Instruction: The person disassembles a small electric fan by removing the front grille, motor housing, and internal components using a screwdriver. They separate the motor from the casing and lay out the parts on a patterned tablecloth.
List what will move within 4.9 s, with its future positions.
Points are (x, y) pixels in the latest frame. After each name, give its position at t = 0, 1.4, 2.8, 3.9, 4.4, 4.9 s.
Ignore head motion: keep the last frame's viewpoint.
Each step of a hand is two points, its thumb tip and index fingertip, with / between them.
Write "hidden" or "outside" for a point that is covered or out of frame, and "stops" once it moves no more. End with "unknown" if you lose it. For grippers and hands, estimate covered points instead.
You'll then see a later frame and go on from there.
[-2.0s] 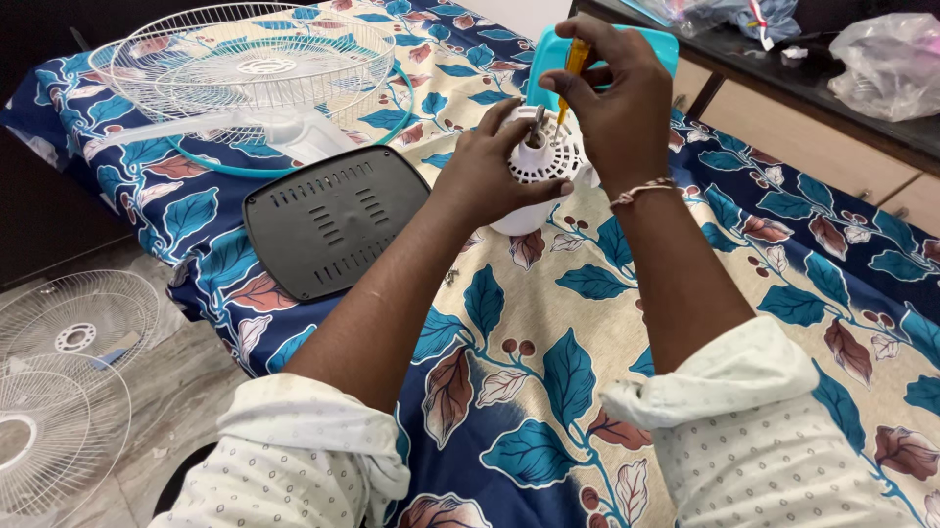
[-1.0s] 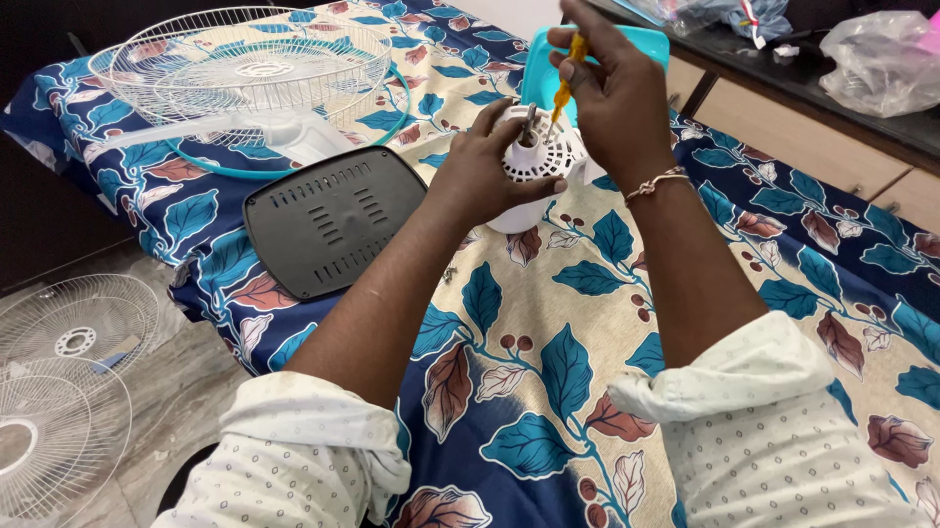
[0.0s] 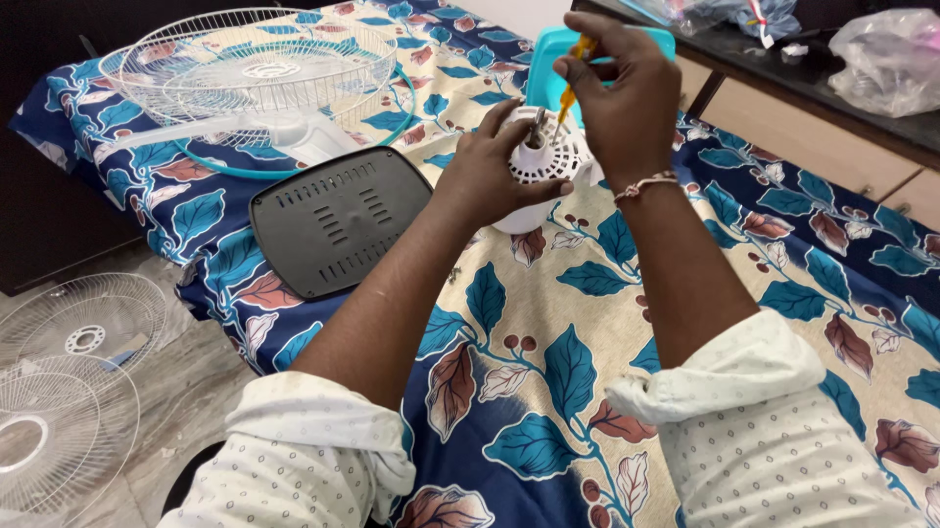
yellow screwdriver: (570, 85) (559, 83) (574, 84) (579, 82) (565, 82) (590, 84)
right hand: (556, 65)/(572, 22) (555, 76)/(548, 16) (551, 74)/(569, 27) (545, 81)/(571, 34) (551, 68)/(558, 23) (563, 94)/(597, 29)

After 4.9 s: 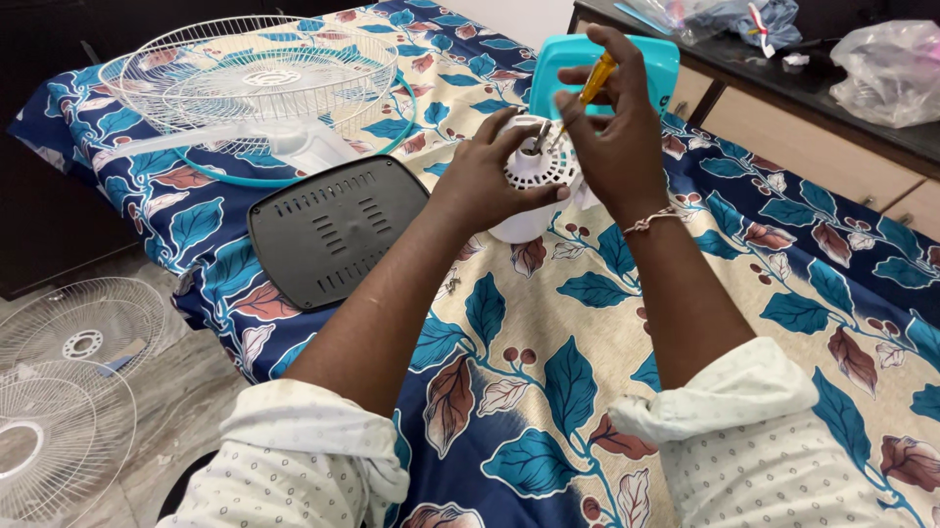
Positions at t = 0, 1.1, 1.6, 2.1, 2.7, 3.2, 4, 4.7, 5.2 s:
yellow screwdriver: (587, 91) (591, 135) (598, 150) (600, 148) (601, 149) (600, 149) (613, 156) stops
round white perforated motor cover: (539, 160) (546, 174) (493, 144) hidden hidden hidden (546, 142) stops
fan body with white motor housing and teal base: (527, 211) (531, 212) (541, 215) (543, 210) (543, 210) (543, 210) (540, 189) stops
left hand: (563, 200)/(538, 129) (539, 149)/(535, 140) (565, 144)/(567, 137) (551, 146)/(551, 133) (542, 141)/(548, 130) (543, 142)/(547, 127) (500, 219)/(493, 206) (435, 265)/(446, 255) (496, 194)/(486, 147)
right hand: (561, 101)/(594, 37) (574, 134)/(589, 110) (586, 145)/(589, 124) (592, 147)/(590, 130) (591, 146)/(589, 131) (591, 146)/(589, 133) (605, 154)/(605, 141) stops

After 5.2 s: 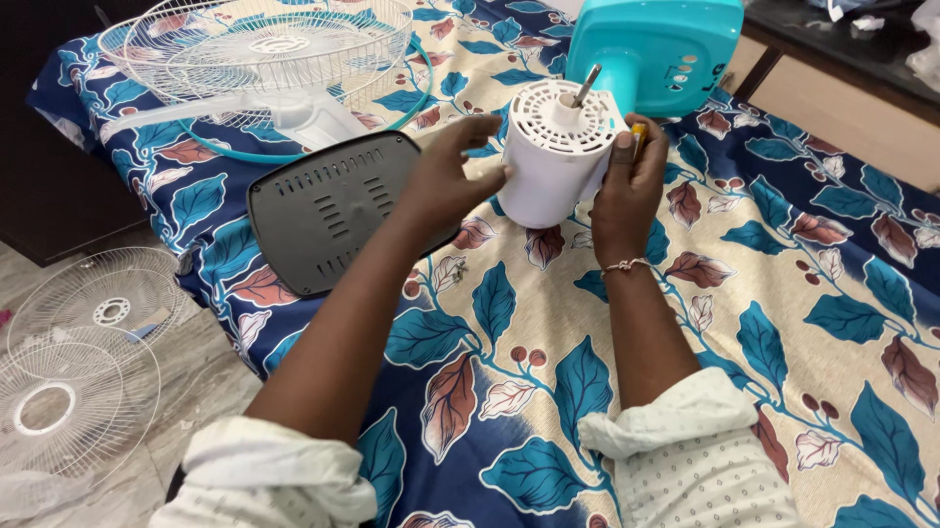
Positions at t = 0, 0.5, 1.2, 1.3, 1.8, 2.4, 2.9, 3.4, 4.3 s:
yellow screwdriver: (637, 141) (621, 150) (478, 201) (485, 200) (493, 212) (510, 217) stops
round white perforated motor cover: (562, 117) (563, 106) (563, 106) (563, 106) (563, 106) (562, 105) (585, 107) (584, 116) (585, 118)
left hand: (504, 176)/(494, 123) (489, 185)/(494, 162) (472, 168)/(494, 166) (478, 184)/(492, 161) (465, 200)/(485, 164) (498, 174)/(498, 135) (604, 143)/(558, 87) (597, 152)/(558, 86) (596, 159)/(562, 82)
right hand: (628, 133)/(627, 119) (602, 138)/(625, 105) (467, 208)/(463, 183) (470, 198)/(468, 182) (541, 152)/(644, 100) (530, 168)/(631, 102) (526, 170)/(622, 109) (578, 170)/(620, 99) (589, 160)/(590, 117)

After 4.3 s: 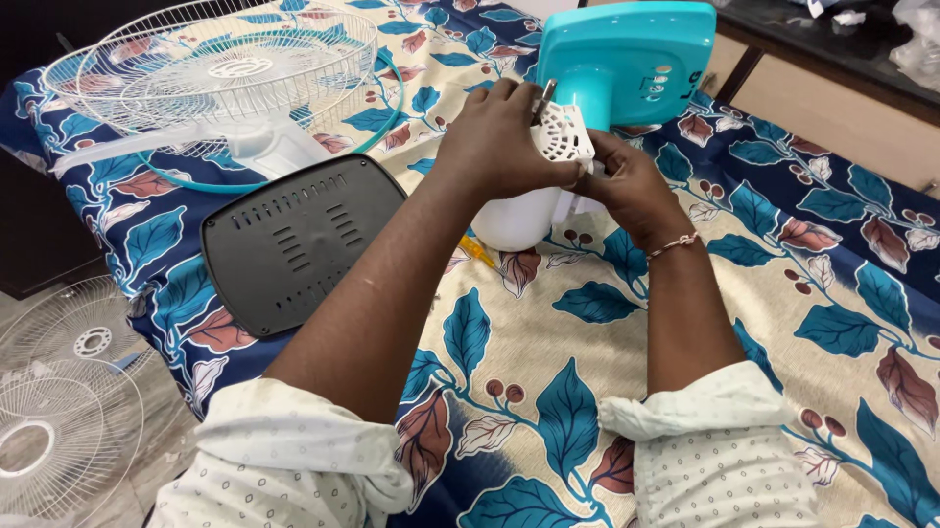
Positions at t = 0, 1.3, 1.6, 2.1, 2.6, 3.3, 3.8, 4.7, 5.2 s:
round white perforated motor cover: (557, 135) (555, 123) (550, 125) (548, 121) (563, 143) (498, 119) (543, 126) (524, 121) (524, 120)
fan body with white motor housing and teal base: (526, 202) (518, 191) (517, 195) (515, 193) (518, 202) (539, 208) (536, 184) (523, 183) (522, 184)
left hand: (569, 179)/(531, 97) (572, 183)/(535, 82) (560, 168)/(540, 105) (556, 169)/(540, 70) (567, 163)/(613, 70) (584, 154)/(552, 123) (556, 191)/(558, 93) (538, 177)/(500, 105) (539, 172)/(506, 97)

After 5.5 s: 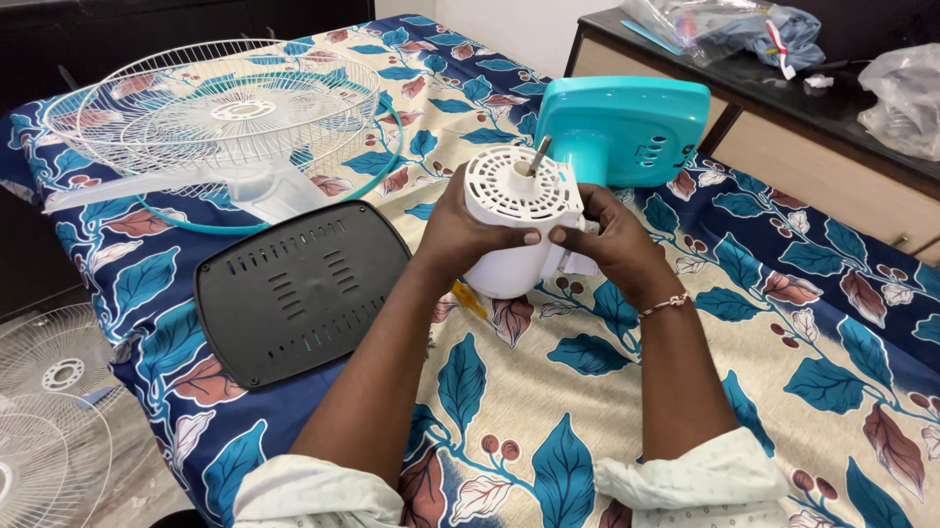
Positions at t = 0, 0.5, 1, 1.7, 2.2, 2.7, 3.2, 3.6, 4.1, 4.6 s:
right hand: (550, 236)/(554, 190) (551, 238)/(560, 178) (548, 241)/(560, 173) (549, 239)/(562, 176) (548, 215)/(554, 180) (546, 225)/(560, 211) (554, 208)/(553, 198) (554, 181)/(558, 184) (560, 173)/(557, 171) (568, 176)/(563, 178)

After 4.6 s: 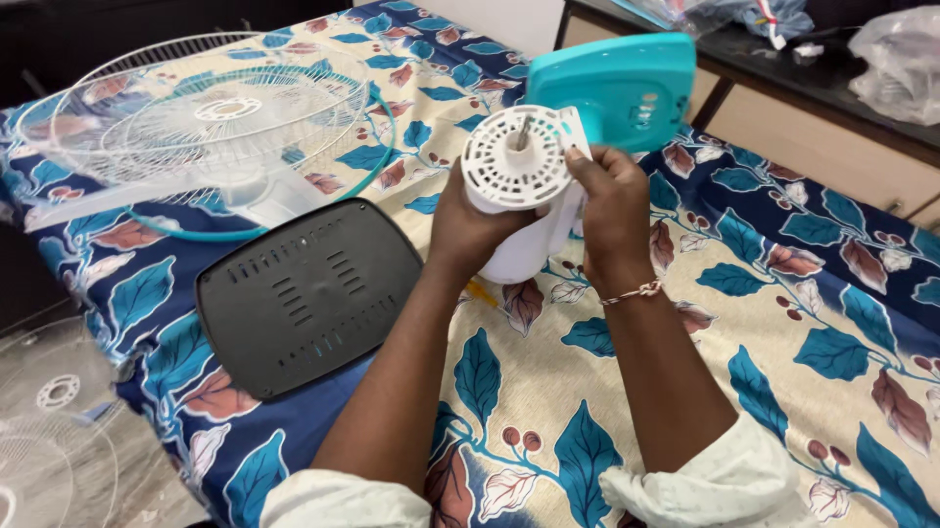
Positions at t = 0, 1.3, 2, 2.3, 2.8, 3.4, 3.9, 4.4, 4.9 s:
round white perforated motor cover: (520, 155) (525, 149) (528, 131) (544, 128) (464, 118) (433, 213) (407, 203) stops
fan body with white motor housing and teal base: (524, 233) (521, 228) (519, 227) (512, 227) (504, 230) (500, 215) (518, 215) stops
left hand: (541, 214)/(494, 151) (550, 216)/(481, 116) (545, 215)/(482, 125) (546, 222)/(476, 118) (416, 123)/(425, 118) (429, 230)/(435, 201) (503, 269)/(491, 162) (509, 266)/(483, 172) (508, 267)/(484, 168)
right hand: (570, 158)/(563, 160) (580, 149)/(573, 144) (599, 129)/(592, 117) (618, 110)/(605, 106) (532, 137)/(546, 105) (477, 220)/(501, 187) (613, 177)/(587, 173) (553, 235)/(558, 188) (560, 220)/(566, 186)

